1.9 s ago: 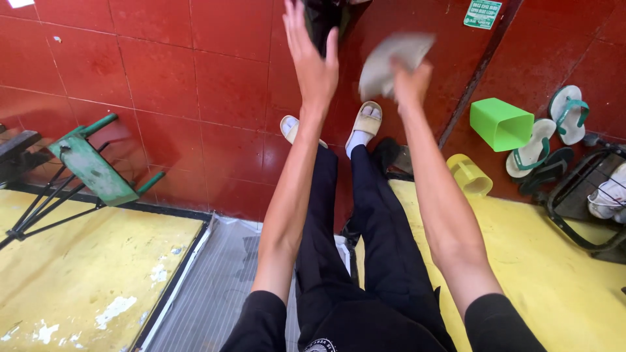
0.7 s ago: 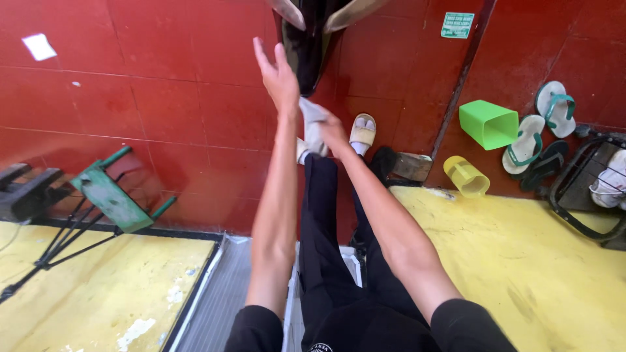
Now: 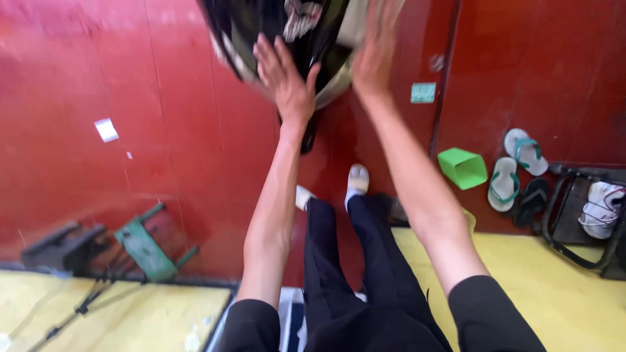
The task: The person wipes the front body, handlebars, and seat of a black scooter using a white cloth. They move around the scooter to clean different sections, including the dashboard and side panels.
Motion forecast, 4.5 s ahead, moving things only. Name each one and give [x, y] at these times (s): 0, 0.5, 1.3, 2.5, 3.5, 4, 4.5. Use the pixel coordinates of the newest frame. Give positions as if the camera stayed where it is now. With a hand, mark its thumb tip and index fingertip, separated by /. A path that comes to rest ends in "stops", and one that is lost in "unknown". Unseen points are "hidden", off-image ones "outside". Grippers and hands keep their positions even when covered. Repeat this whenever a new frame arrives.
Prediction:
white cloth: [356, 22] [366, 110] outside outside outside outside outside
left hand: [319, 63]/[277, 41] [323, 61]/[280, 36] [313, 80]/[277, 30] outside outside outside unknown
right hand: [372, 45]/[372, 1] [388, 101]/[385, 94] outside outside outside outside outside

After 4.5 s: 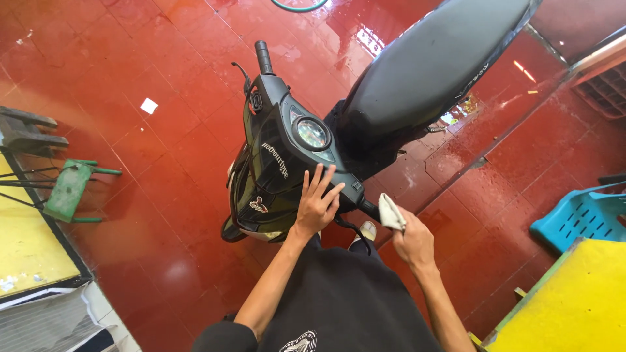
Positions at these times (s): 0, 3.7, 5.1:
white cloth: [390, 212] [336, 169] [328, 167]
left hand: [337, 193]/[344, 182] outside [311, 155]/[307, 141]
right hand: [395, 228]/[395, 207] [345, 173]/[340, 150] [339, 180]/[323, 156]

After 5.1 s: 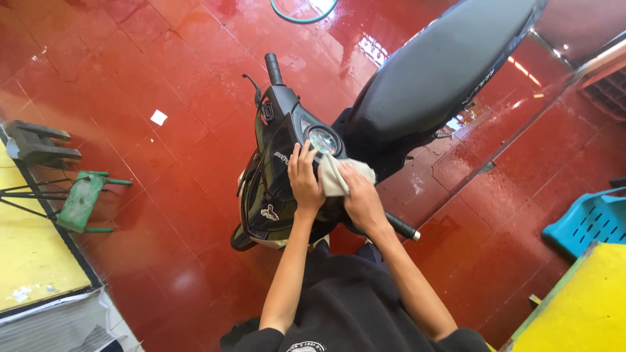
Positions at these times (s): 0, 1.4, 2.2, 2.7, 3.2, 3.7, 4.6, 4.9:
white cloth: [340, 175] [336, 172] [337, 180] [380, 209] [440, 203] [378, 140] [329, 82] [321, 104]
left hand: [324, 163]/[320, 150] [254, 275]/[256, 282] [254, 240]/[264, 239] [349, 173]/[347, 169] [357, 174]/[337, 154] [356, 167]/[333, 153] [348, 166]/[335, 154] [364, 160]/[337, 155]
right hand: [352, 187]/[336, 164] [347, 187]/[339, 164] [353, 193]/[338, 169] [398, 225]/[382, 202] [455, 198]/[454, 195] [382, 156]/[375, 138] [346, 94]/[323, 80] [336, 120]/[313, 104]

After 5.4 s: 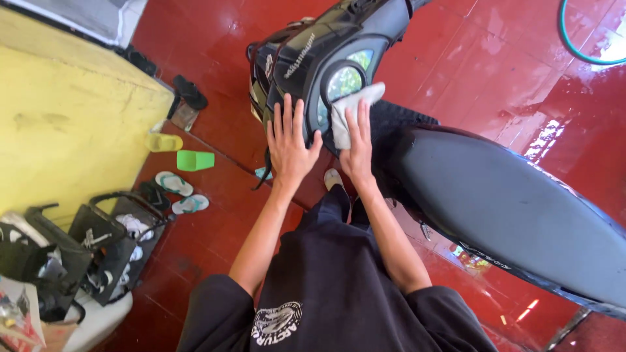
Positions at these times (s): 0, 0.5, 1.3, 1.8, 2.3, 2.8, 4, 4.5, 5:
white cloth: [352, 110] [377, 143] [518, 204] [544, 210] [576, 233] [500, 212] [540, 213] [604, 264] [507, 207]
left hand: [320, 129]/[302, 99] [329, 136]/[305, 99] [441, 160]/[450, 137] [441, 191]/[431, 156] [443, 193]/[436, 159] [438, 187]/[439, 163] [459, 202]/[471, 182] [452, 202]/[464, 181] [482, 190]/[472, 188]
right hand: [358, 139]/[345, 106] [385, 158]/[388, 134] [491, 202]/[514, 185] [521, 219]/[521, 208] [544, 228]/[564, 212] [483, 225]/[478, 208] [525, 227]/[518, 217] [565, 256]/[583, 244] [482, 218]/[491, 200]

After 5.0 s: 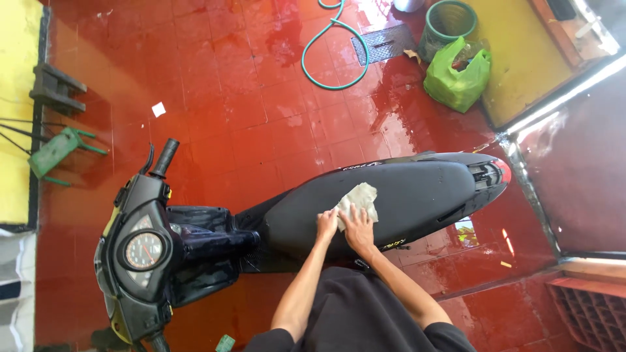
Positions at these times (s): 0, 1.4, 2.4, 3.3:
white cloth: [357, 203] [360, 221] [418, 196] [432, 178]
left hand: [336, 208]/[334, 211] [358, 211]/[358, 205] [341, 223]/[334, 204] [339, 235]/[330, 213]
right hand: [349, 226]/[340, 211] [365, 216]/[363, 212] [427, 193]/[428, 193] [417, 172]/[445, 162]

